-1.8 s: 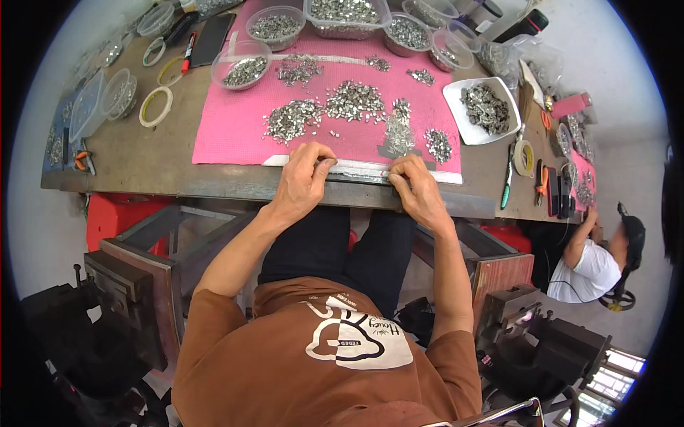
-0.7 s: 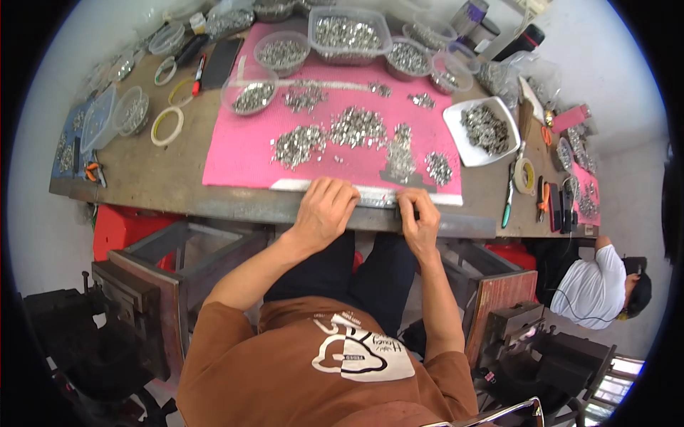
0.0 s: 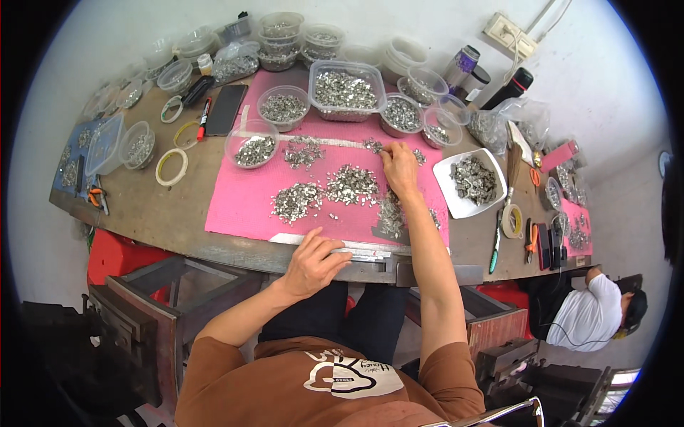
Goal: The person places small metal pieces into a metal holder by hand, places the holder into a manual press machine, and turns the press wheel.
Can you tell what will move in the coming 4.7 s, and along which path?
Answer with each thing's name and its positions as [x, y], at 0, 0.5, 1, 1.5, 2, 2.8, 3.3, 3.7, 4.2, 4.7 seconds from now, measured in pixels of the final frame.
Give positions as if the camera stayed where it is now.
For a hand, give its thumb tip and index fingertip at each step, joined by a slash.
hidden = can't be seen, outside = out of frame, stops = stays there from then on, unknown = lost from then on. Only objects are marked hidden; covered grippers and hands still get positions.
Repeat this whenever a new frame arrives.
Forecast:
left hand: [346, 262]/[348, 253] [325, 211]/[325, 206] [331, 216]/[331, 212] [332, 220]/[331, 216] [330, 222]/[331, 218] [324, 213]/[325, 210] [327, 218]/[325, 215] [328, 217]/[326, 213] [346, 249]/[347, 245] [351, 253]/[349, 250]
right hand: [384, 151]/[387, 149] [392, 177]/[394, 178] [395, 166]/[396, 163] [380, 153]/[383, 150] [395, 231]/[397, 231] [377, 258]/[378, 252] [404, 239]/[402, 234] [389, 230]/[389, 226] [397, 234]/[398, 233] [384, 254]/[386, 253]

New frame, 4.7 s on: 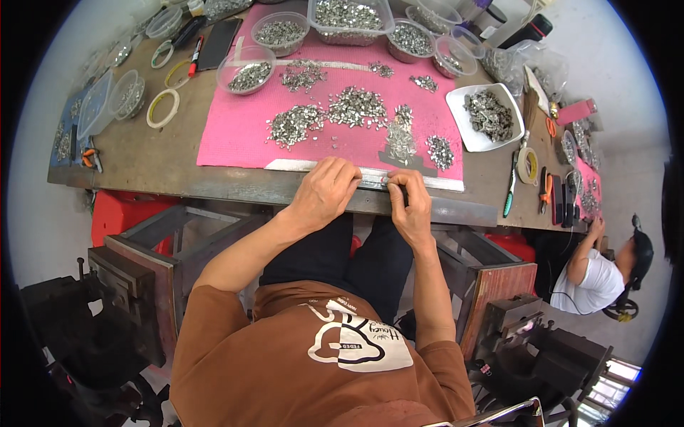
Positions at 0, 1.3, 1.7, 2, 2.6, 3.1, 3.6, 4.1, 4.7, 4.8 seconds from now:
long narrow metal holder: [360, 183] [325, 177] [322, 179] [334, 180] [348, 179] [349, 178] [348, 176] [348, 176] [356, 180] [347, 179]
left hand: [356, 182]/[354, 177] [315, 180]/[318, 159] [315, 183]/[317, 161] [324, 185]/[327, 167] [337, 186]/[337, 165] [334, 181]/[336, 164] [333, 181]/[335, 165] [332, 180]/[334, 163] [338, 189]/[340, 171] [334, 189]/[335, 171]
right hand: [392, 184]/[394, 182] [572, 247]/[569, 246] [575, 194]/[571, 193] [511, 168]/[514, 160] [447, 144]/[447, 127] [375, 231]/[374, 226] [380, 237]/[377, 237] [586, 211]/[583, 198] [370, 252]/[361, 246] [365, 248]/[356, 243]

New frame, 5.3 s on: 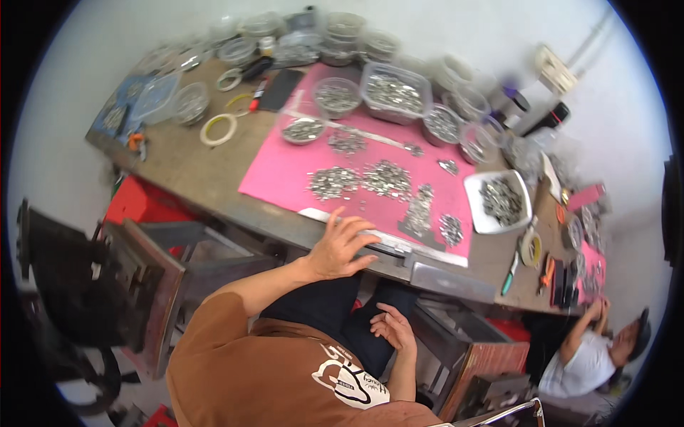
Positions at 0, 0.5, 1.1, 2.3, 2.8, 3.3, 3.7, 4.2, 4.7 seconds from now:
left hand: [371, 259]/[374, 240] [360, 253]/[367, 236] [461, 267]/[460, 257] [447, 201]/[448, 212] [449, 224]/[449, 236] [447, 18]/[435, 42] [447, 135]/[437, 146] [434, 180]/[435, 187] [330, 186]/[331, 179]
right hand: [386, 314]/[377, 304] [380, 316]/[371, 307] [487, 251]/[486, 235] [471, 245]/[463, 239] [443, 260]/[436, 257] [530, 65]/[537, 76] [472, 180]/[465, 167] [451, 222]/[440, 212] [423, 228]/[418, 219]

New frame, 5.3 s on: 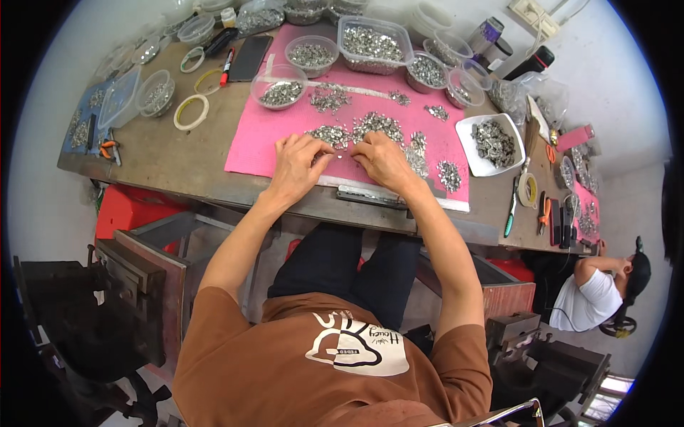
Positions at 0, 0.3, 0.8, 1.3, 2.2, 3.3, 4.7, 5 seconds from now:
left hand: [330, 158]/[329, 153] [356, 193]/[354, 178] [361, 206]/[364, 184] [351, 165]/[351, 159] [334, 116]/[342, 98] [362, 98]/[362, 94] [326, 100]/[329, 96] [327, 100]/[328, 97]
right hand: [356, 157]/[353, 152] [383, 167]/[384, 163] [383, 200]/[387, 194] [408, 198]/[409, 186] [424, 196]/[422, 190] [422, 197]/[420, 190] [532, 243]/[519, 231] [526, 242]/[515, 233]

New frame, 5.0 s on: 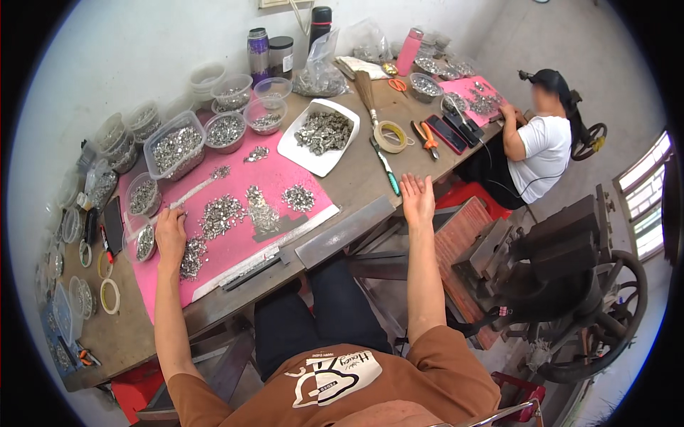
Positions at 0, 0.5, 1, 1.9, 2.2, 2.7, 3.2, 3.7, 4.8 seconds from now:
left hand: [180, 217]/[179, 214] [195, 211]/[192, 207] [181, 218]/[181, 217] [233, 239]/[232, 234] [228, 248]/[229, 237] [221, 255]/[218, 250] [224, 250]/[220, 249] [240, 258]/[238, 256] [260, 268]/[255, 265]
right hand: [430, 174]/[415, 176] [294, 140]/[272, 147] [214, 283]/[202, 293] [281, 287]/[272, 289] [268, 251]/[264, 246] [243, 246]/[245, 240] [251, 237]/[248, 234] [258, 235]/[255, 232] [241, 150]/[247, 120]

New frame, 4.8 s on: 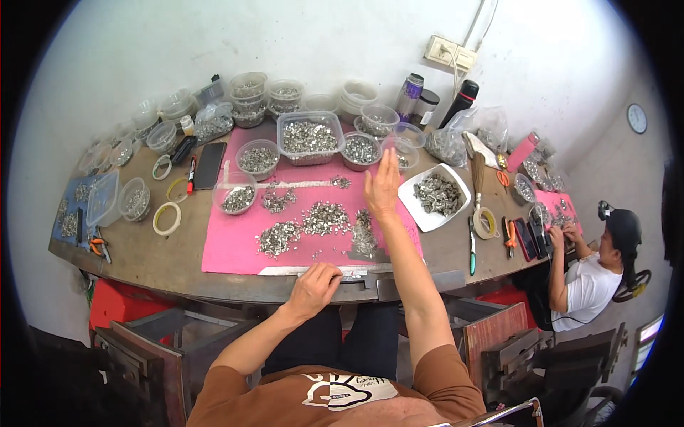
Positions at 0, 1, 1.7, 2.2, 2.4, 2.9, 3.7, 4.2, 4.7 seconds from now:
long narrow metal holder: [342, 276] [343, 277] [343, 276] [343, 275] [351, 275] [341, 279] [326, 275] stops
left hand: [338, 279]/[336, 274] [341, 280]/[341, 274] [340, 282]/[340, 276] [336, 276]/[336, 272] [340, 278]/[339, 273] [336, 283]/[336, 266] [332, 277]/[330, 266] [316, 255]/[313, 252] [313, 258]/[311, 254]
right hand: [366, 173]/[384, 152] [329, 186]/[324, 161] [275, 198]/[271, 172] [394, 254]/[391, 246] [393, 262]/[390, 255] [374, 164]/[372, 162] [336, 249]/[336, 243] [335, 250]/[338, 246] [334, 257]/[335, 254]

